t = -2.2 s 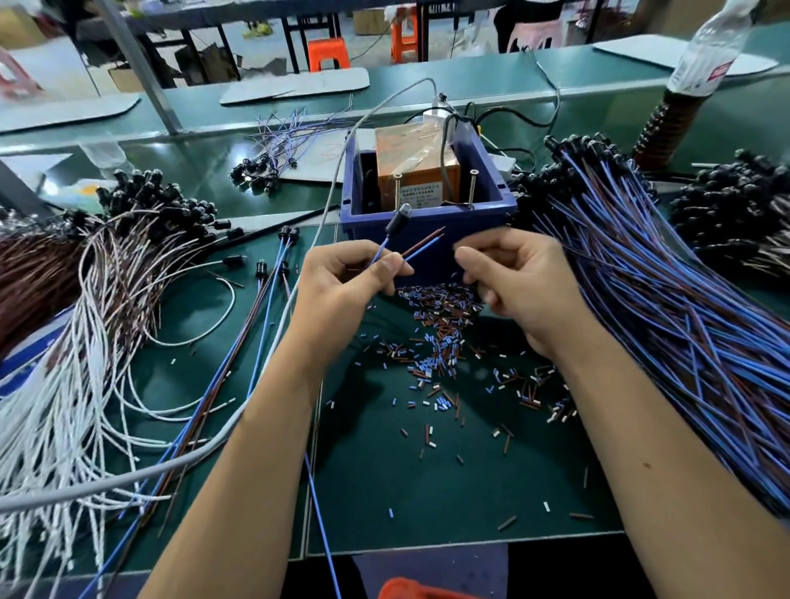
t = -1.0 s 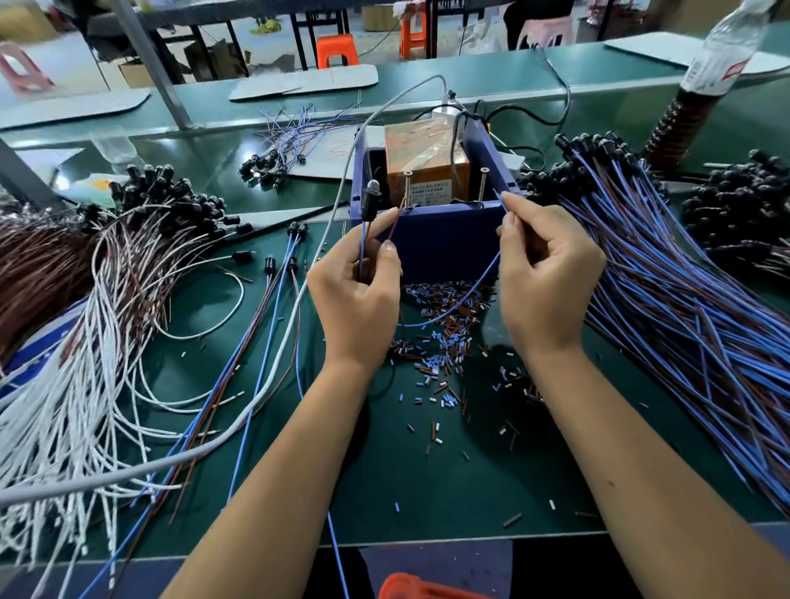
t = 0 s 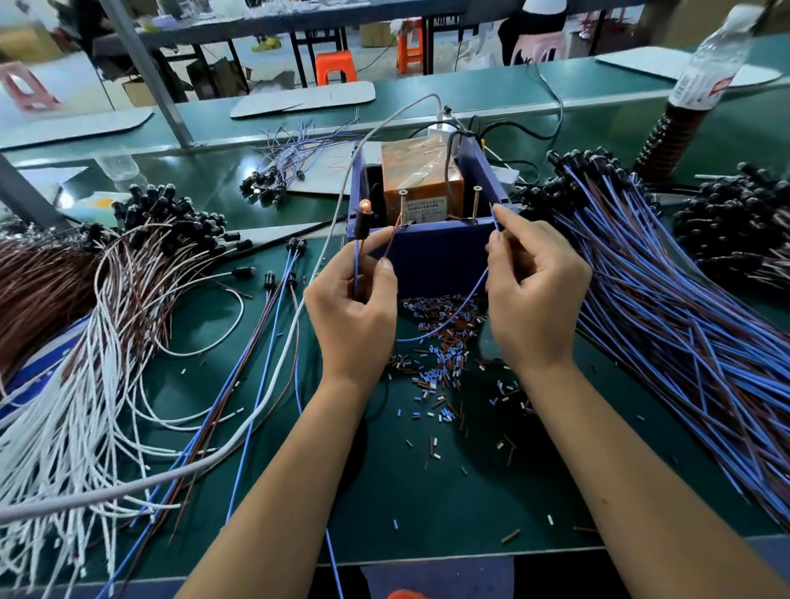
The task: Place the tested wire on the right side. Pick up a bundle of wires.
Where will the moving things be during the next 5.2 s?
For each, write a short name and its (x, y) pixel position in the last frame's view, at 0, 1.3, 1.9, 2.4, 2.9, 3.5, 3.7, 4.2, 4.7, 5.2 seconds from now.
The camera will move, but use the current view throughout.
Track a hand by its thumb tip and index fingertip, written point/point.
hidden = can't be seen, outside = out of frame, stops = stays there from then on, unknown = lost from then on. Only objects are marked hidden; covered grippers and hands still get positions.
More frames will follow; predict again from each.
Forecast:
blue and brown wire with black bulb socket: (407, 340) (720, 200) hidden hidden hidden hidden hidden hidden hidden hidden
blue and brown wire with black bulb socket: (298, 390) (298, 390) (298, 390) (298, 390) (329, 393) (384, 351) (399, 356) (391, 272) (382, 285) (410, 279)
left hand: (381, 259)/(395, 229) (636, 111)/(647, 136) (567, 343)/(534, 360) (275, 286)/(279, 298) (280, 312)/(280, 304) (329, 153)/(345, 175) (363, 189)/(363, 197) (295, 136)/(326, 166) (381, 168)/(393, 185) (428, 268)/(405, 296)
right hand: (505, 229)/(503, 207) outside (600, 313)/(620, 325) (294, 352)/(325, 355) (305, 300)/(312, 310) (325, 217)/(327, 237) (341, 236)/(343, 258) (353, 214)/(344, 247) (452, 271)/(462, 293) (468, 270)/(473, 294)

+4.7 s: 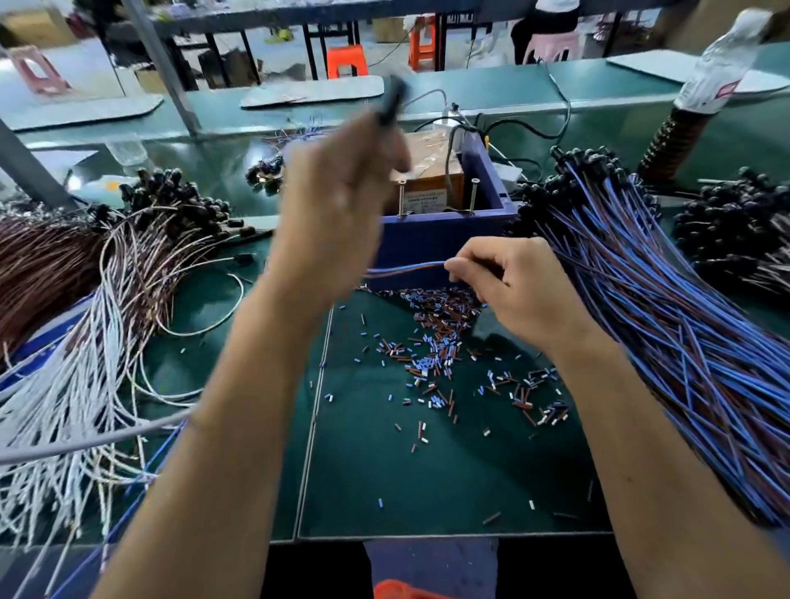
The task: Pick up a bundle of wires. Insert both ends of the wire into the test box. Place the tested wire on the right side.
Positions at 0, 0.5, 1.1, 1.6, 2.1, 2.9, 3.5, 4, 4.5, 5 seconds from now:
blue and brown wire with black bulb socket: (377, 270) (406, 264) (400, 280) (386, 365) (397, 362) (390, 356) (390, 347) (606, 315) (740, 209) (725, 272)
left hand: (380, 155)/(392, 173) (424, 257)/(400, 284) (430, 267)/(424, 298) (425, 260)/(431, 278) (404, 250)/(411, 254) (379, 241)/(385, 232) (357, 238)/(364, 230) (561, 183)/(569, 212) (643, 96)/(700, 83) (608, 215)/(631, 213)
right hand: (447, 261)/(457, 283) (463, 261)/(467, 285) (473, 246)/(473, 280) (441, 255)/(438, 258) (469, 238)/(470, 247) (495, 226)/(483, 217) (505, 227)/(490, 221) (735, 257)/(721, 244) (735, 239)/(713, 307) (746, 300)/(744, 309)

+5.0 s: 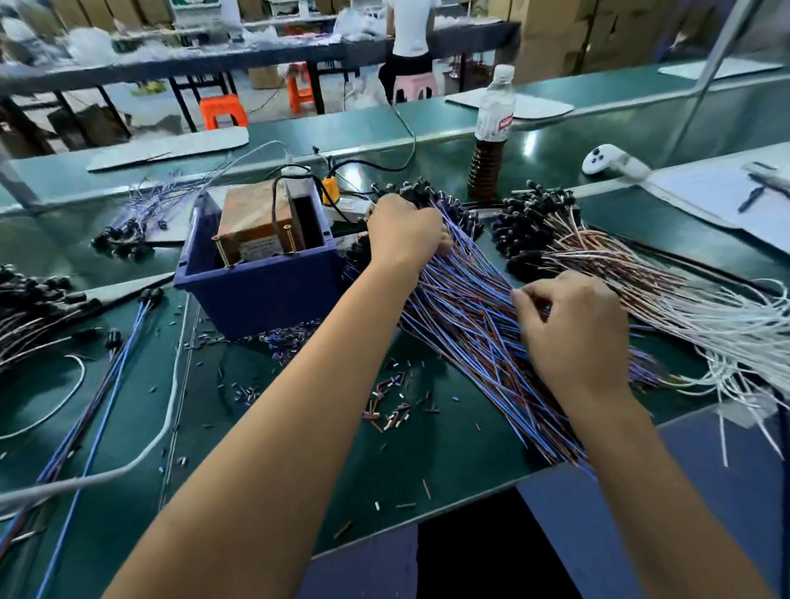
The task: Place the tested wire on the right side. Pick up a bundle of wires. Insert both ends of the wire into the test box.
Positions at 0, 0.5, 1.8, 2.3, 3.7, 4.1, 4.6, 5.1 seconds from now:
blue and brown wire with black bulb socket: (99, 426) (99, 426) (123, 339) (143, 320) (244, 334) (248, 334) (247, 334) (241, 334)
left hand: (419, 236)/(432, 232) (320, 384)/(321, 411) (122, 299)/(128, 304) (27, 219)/(38, 221) (275, 315)/(275, 318) (271, 314)/(272, 321) (268, 310)/(270, 321) (268, 307)/(268, 320)
right hand: (517, 288)/(523, 294) (333, 333)/(339, 346) (102, 352)/(111, 366) (137, 316)/(134, 334) (289, 310)/(295, 327) (301, 307)/(301, 319) (304, 306)/(300, 310) (293, 309)/(296, 307)

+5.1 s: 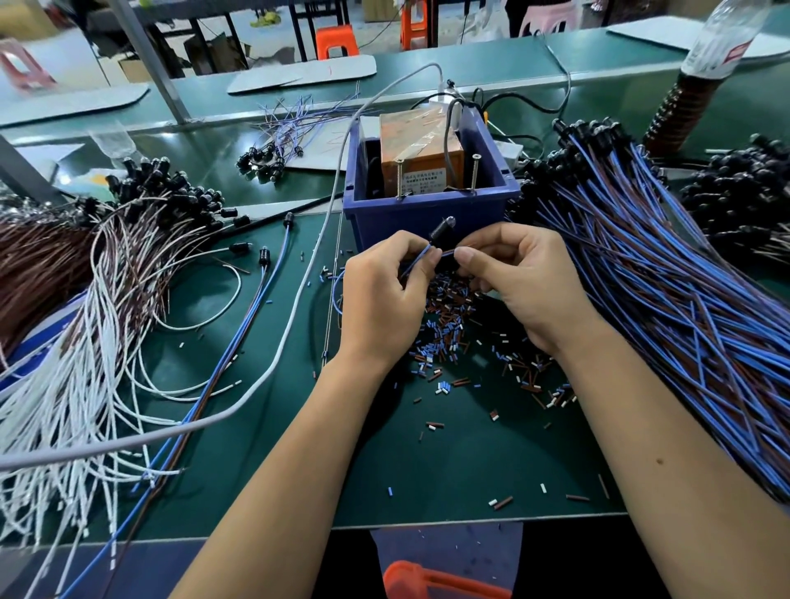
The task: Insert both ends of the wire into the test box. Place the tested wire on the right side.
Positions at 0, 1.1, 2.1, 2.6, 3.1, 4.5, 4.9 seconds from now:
blue and brown wire with black bulb socket: (401, 272) (403, 268) (392, 273) (410, 310) (413, 311) (729, 163) outside
left hand: (432, 247)/(430, 262) (426, 253)/(426, 270) (357, 214)/(364, 229) (372, 213)/(380, 211) (378, 213)/(384, 204) outside outside
right hand: (455, 255)/(460, 252) (467, 237)/(463, 246) (482, 215)/(481, 221) (513, 199)/(503, 188) (499, 203)/(492, 177) (715, 183)/(771, 98) outside

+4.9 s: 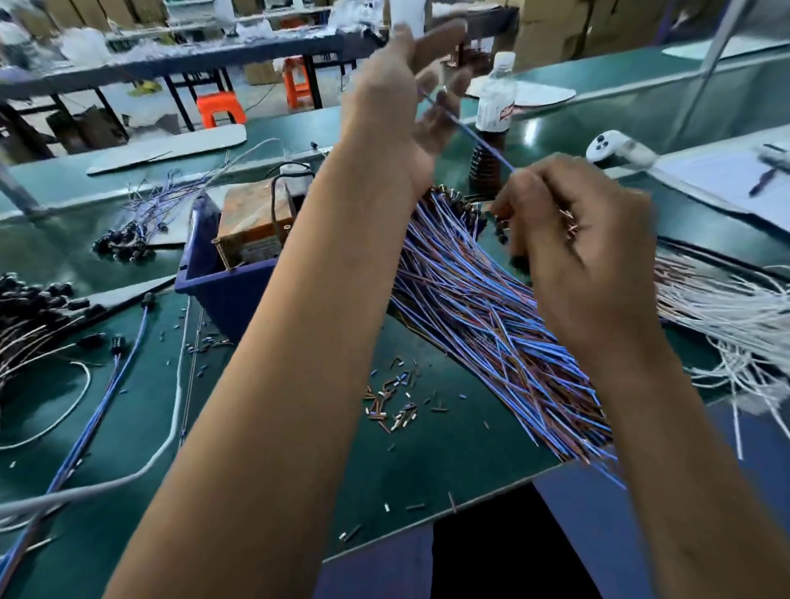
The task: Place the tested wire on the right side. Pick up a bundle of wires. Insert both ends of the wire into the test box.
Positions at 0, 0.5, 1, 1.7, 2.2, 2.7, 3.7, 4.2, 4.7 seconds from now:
blue and brown wire with black bulb socket: (481, 143) (483, 263) (484, 281) hidden hidden hidden hidden hidden hidden
blue and brown wire with black bulb socket: (74, 447) (74, 447) (74, 447) (74, 447) (121, 388) (138, 388) (155, 329) (264, 343) (261, 351)
left hand: (406, 46)/(444, 66) (438, 218)/(435, 209) (423, 220)/(400, 177) (304, 344)/(314, 344) (93, 375)/(108, 357) (123, 346)/(117, 347) (37, 189)/(78, 205) (294, 326)/(295, 306) (278, 324)/(288, 324)
right hand: (529, 166)/(507, 214) (499, 278)/(501, 270) (491, 289)/(505, 250) (315, 345)/(319, 334) (129, 405)/(133, 408) (141, 393)/(147, 395) (289, 319)/(297, 337) (300, 314)/(302, 325) (306, 307)/(308, 307)

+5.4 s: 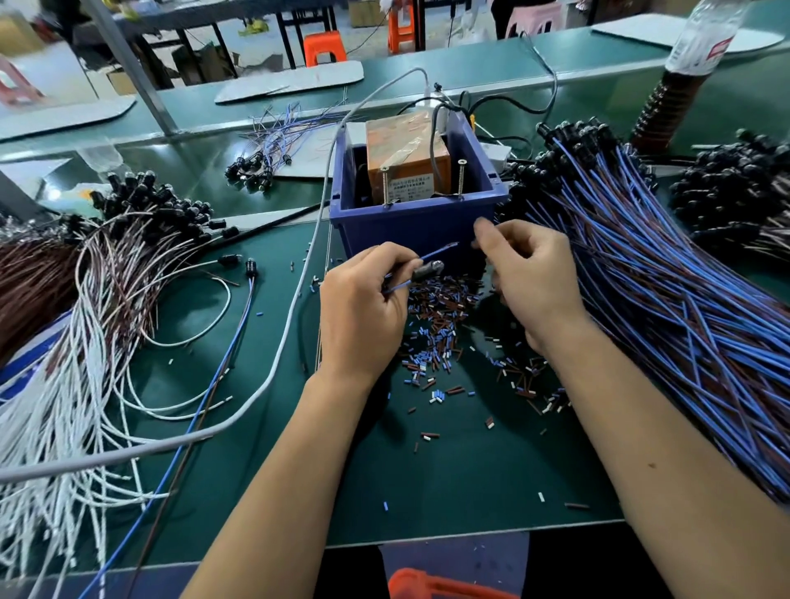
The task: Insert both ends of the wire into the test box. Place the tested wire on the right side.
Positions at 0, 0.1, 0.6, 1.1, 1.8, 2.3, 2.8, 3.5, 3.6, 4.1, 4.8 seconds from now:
blue and brown wire with black bulb socket: (395, 285) (397, 289) (377, 282) (392, 284) (404, 320) (404, 320) (403, 319) (405, 317) (428, 323) (724, 177) (730, 225)
left hand: (404, 265)/(414, 268) (408, 262)/(415, 267) (387, 259)/(401, 257) (411, 262)/(422, 264) (368, 227)/(366, 208) (371, 224)/(373, 204) (363, 225)/(371, 207) (345, 226)/(355, 207) (370, 220)/(380, 200) (723, 44)/(730, 106) (604, 182)/(619, 179)
right hand: (478, 222)/(477, 255) (465, 225)/(462, 261) (483, 224)/(484, 237) (436, 247)/(432, 249) (495, 207)/(487, 186) (487, 204)/(480, 182) (488, 205)/(480, 184) (502, 210)/(493, 189) (512, 211)/(501, 190) outside (717, 269)/(736, 284)

